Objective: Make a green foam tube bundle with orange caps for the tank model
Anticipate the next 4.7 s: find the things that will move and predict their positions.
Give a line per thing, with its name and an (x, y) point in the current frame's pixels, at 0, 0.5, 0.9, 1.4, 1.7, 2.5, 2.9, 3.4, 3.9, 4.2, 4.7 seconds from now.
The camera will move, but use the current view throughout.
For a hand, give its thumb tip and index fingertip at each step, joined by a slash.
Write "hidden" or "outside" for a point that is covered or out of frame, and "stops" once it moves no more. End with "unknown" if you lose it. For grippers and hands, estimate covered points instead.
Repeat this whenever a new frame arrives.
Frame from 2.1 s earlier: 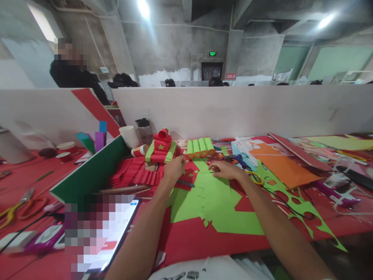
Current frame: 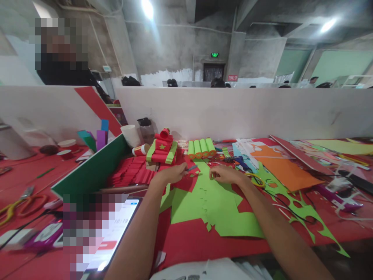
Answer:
blue-grey marker pen: (191, 168) (196, 158) (207, 161) (223, 157) (224, 156) (217, 159) (214, 162) (212, 156) (211, 161) (208, 162) (207, 165)
left hand: (186, 174)/(186, 175) (194, 161)/(195, 161) (205, 166)/(203, 168) (203, 183)/(201, 176) (203, 178)/(202, 176) (204, 182)/(201, 180) (195, 176)/(194, 176) (199, 177)/(196, 180) unknown
right hand: (218, 179)/(211, 180) (209, 176)/(206, 172) (209, 162)/(207, 159) (224, 147)/(226, 154) (222, 141)/(224, 150) (212, 155)/(211, 159) (208, 165)/(208, 171) (208, 165)/(206, 170) (208, 169)/(207, 172) (206, 172)/(206, 173) (205, 174)/(206, 176)

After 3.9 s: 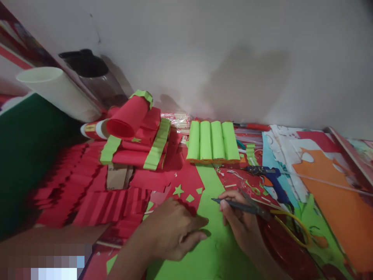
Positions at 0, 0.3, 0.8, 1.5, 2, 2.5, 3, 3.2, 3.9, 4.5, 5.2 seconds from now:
blue-grey marker pen: (235, 205) (233, 210) (231, 215) (230, 214) (230, 215) (229, 218) (230, 216) (232, 215) (229, 215) (230, 216) (230, 212)
right hand: (222, 204)/(219, 202) (219, 209)/(217, 206) (216, 213)/(216, 211) (216, 213)/(215, 214) (216, 213)/(215, 213) (214, 216)/(215, 219) (216, 214)/(218, 219) (219, 213)/(219, 218) (215, 213)/(215, 215) (216, 215)/(218, 220) (217, 212)/(218, 214)

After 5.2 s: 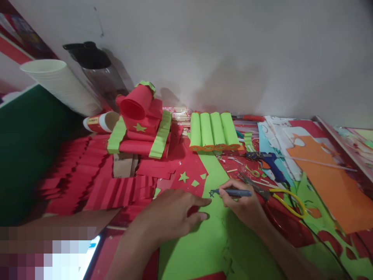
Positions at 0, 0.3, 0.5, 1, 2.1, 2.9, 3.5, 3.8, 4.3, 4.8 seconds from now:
blue-grey marker pen: (233, 192) (234, 195) (236, 194) (238, 188) (230, 196) (185, 160) (171, 178) stops
left hand: (206, 216)/(210, 202) (206, 216)/(210, 202) (206, 217)/(210, 203) (191, 189)/(202, 181) (220, 199)/(221, 198) (180, 167)/(180, 164) (203, 188)/(208, 190) (204, 196)/(207, 197) (205, 193)/(208, 199) (207, 194)/(212, 197)
right hand: (221, 193)/(222, 195) (221, 196)/(225, 200) (222, 194)/(226, 198) (229, 185)/(227, 186) (224, 198)/(222, 194) (225, 187)/(223, 183) (224, 185)/(226, 190) (224, 186)/(225, 189) (220, 192)/(218, 188) (219, 193)/(217, 189)

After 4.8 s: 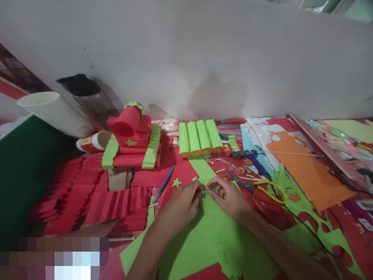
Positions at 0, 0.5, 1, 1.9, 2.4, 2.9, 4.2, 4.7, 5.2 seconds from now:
green foam sheet with star cutouts: (230, 232) (229, 227) (228, 226) (224, 212) (213, 174) (211, 170) stops
scissors with red and yellow handles: (258, 189) (258, 189) (258, 189) (258, 189) (258, 189) (258, 189) (252, 190) (240, 212) (232, 214)
left hand: (198, 194)/(203, 197) (195, 192)/(198, 195) (199, 197)/(199, 200) (190, 190)/(185, 191) (181, 178)/(177, 178) (186, 180)/(181, 178) (185, 173)/(184, 175) (188, 174)/(185, 172) (186, 172)/(183, 172)
right hand: (209, 192)/(208, 189) (216, 190)/(212, 187) (211, 192)/(205, 192) (226, 191)/(219, 161) (245, 154)/(237, 152) (254, 156)/(251, 148) (270, 203)/(253, 188) (242, 231)/(229, 205) unknown

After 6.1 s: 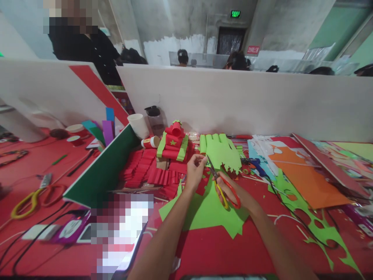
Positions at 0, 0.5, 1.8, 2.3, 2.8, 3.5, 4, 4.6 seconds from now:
green foam sheet with star cutouts: (223, 155) (222, 153) (223, 154) (223, 154) (222, 155) (219, 155) (220, 159) (215, 167)
scissors with red and yellow handles: (221, 185) (223, 182) (223, 182) (224, 182) (222, 179) (221, 179) (226, 182) (228, 189)
right hand: (217, 180)/(213, 183) (217, 177)/(216, 179) (219, 178)/(212, 175) (216, 180)/(214, 177) (217, 178)/(214, 176) (216, 179)/(214, 177) (224, 187)/(220, 182) (225, 195)/(221, 191)

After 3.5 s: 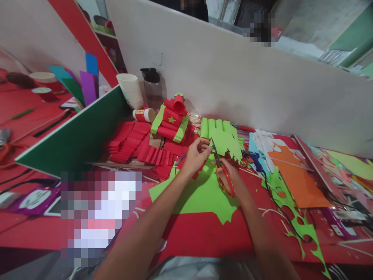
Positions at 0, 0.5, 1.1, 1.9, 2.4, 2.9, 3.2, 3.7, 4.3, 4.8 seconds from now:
green foam sheet with star cutouts: (225, 143) (223, 148) (216, 155) (218, 146) (218, 143) (217, 139) (217, 139) (214, 142) stops
scissors with red and yellow handles: (221, 170) (225, 173) (227, 180) (229, 176) (231, 173) (229, 171) (228, 169) (226, 169) stops
left hand: (213, 149)/(210, 146) (207, 145)/(206, 147) (211, 152)/(211, 142) (211, 146)/(210, 134) (219, 150)/(212, 132) (220, 151)/(208, 131) (220, 149)/(207, 131) (220, 151)/(214, 135) stops
right hand: (216, 168)/(213, 166) (221, 177)/(217, 171) (222, 186)/(217, 181) unknown

